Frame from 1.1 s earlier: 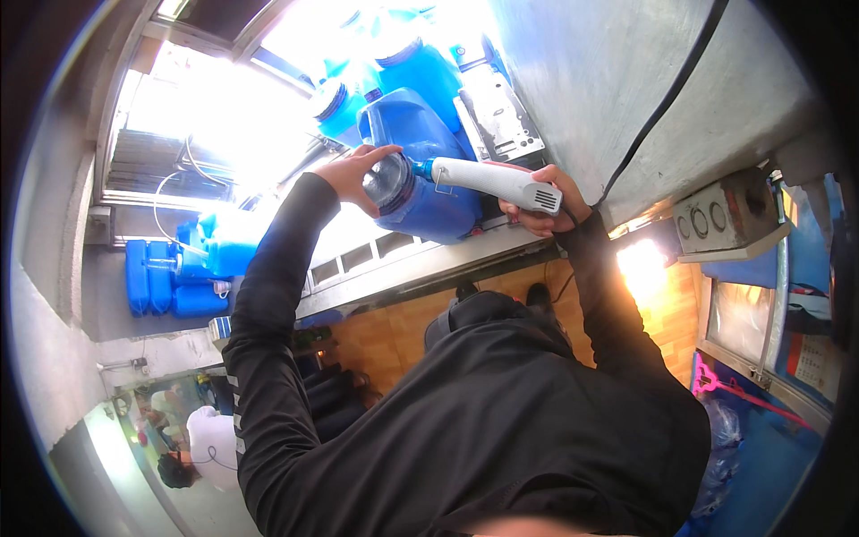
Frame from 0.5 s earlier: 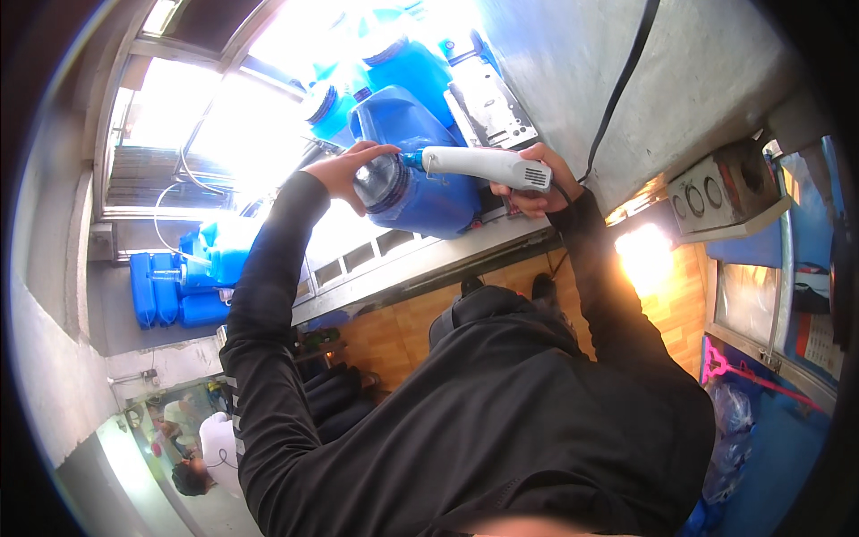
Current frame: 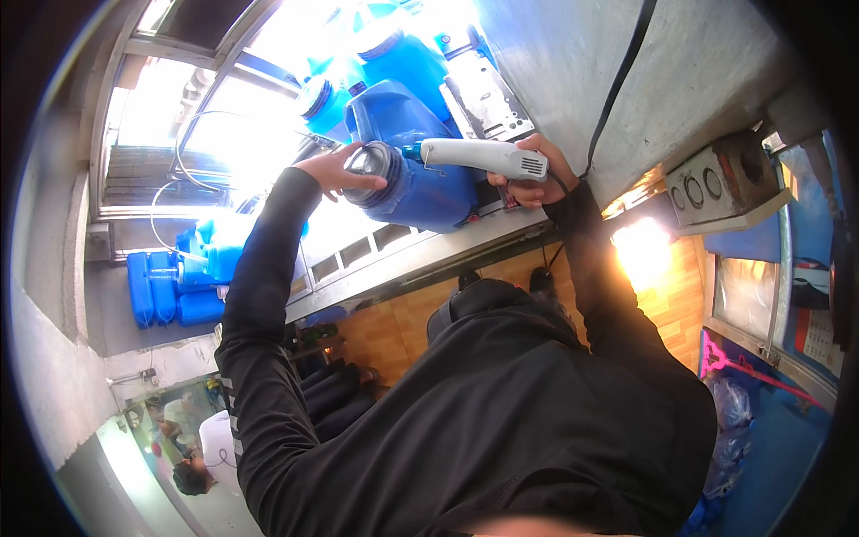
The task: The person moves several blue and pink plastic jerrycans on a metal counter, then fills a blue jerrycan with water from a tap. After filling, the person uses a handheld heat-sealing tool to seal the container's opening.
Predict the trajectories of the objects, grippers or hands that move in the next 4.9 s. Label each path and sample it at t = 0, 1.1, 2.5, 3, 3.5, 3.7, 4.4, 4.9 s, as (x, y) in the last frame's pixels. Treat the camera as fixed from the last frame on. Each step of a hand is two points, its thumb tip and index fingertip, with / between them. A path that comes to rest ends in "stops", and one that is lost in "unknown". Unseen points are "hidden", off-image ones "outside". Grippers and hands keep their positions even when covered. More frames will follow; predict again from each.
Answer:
left hand: (374, 194)/(365, 150) (376, 193)/(359, 142) (376, 199)/(390, 136) (379, 198)/(377, 130) (366, 208)/(392, 138) (364, 207)/(395, 138) (368, 211)/(376, 131) (368, 210)/(373, 136)

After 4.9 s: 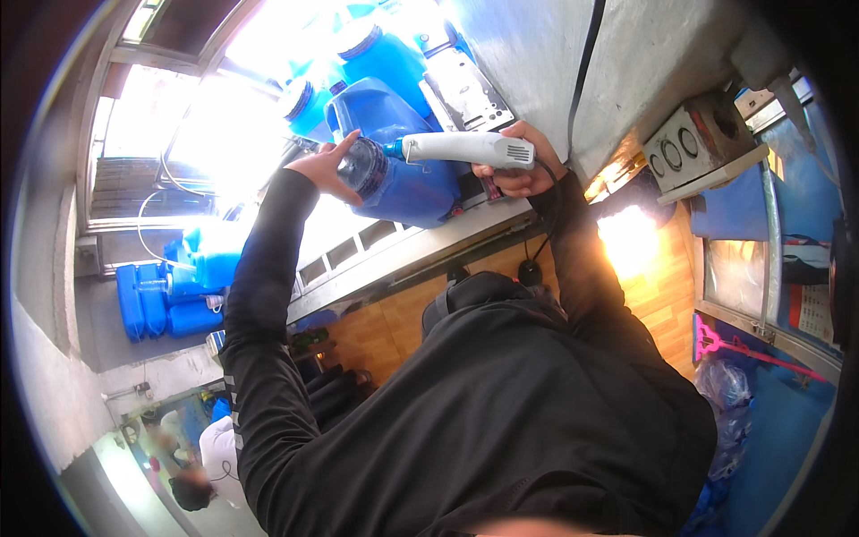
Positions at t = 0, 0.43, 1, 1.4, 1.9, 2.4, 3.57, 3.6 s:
white handheld heat gun: (463, 148) (463, 153) (453, 153) (444, 150) (449, 150) (462, 137) (450, 98) (447, 99)
left hand: (353, 206)/(355, 132) (355, 206)/(360, 132) (365, 206)/(334, 144) (369, 203)/(341, 139) (373, 195)/(371, 135) (394, 173)/(363, 134) (387, 180)/(345, 134) (388, 171)/(339, 140)
right hand: (503, 131)/(465, 155) (501, 136)/(464, 160) (489, 136)/(447, 140) (475, 133)/(441, 139) (489, 130)/(448, 138) (501, 152)/(471, 119) (449, 118)/(459, 75) (444, 118)/(453, 74)

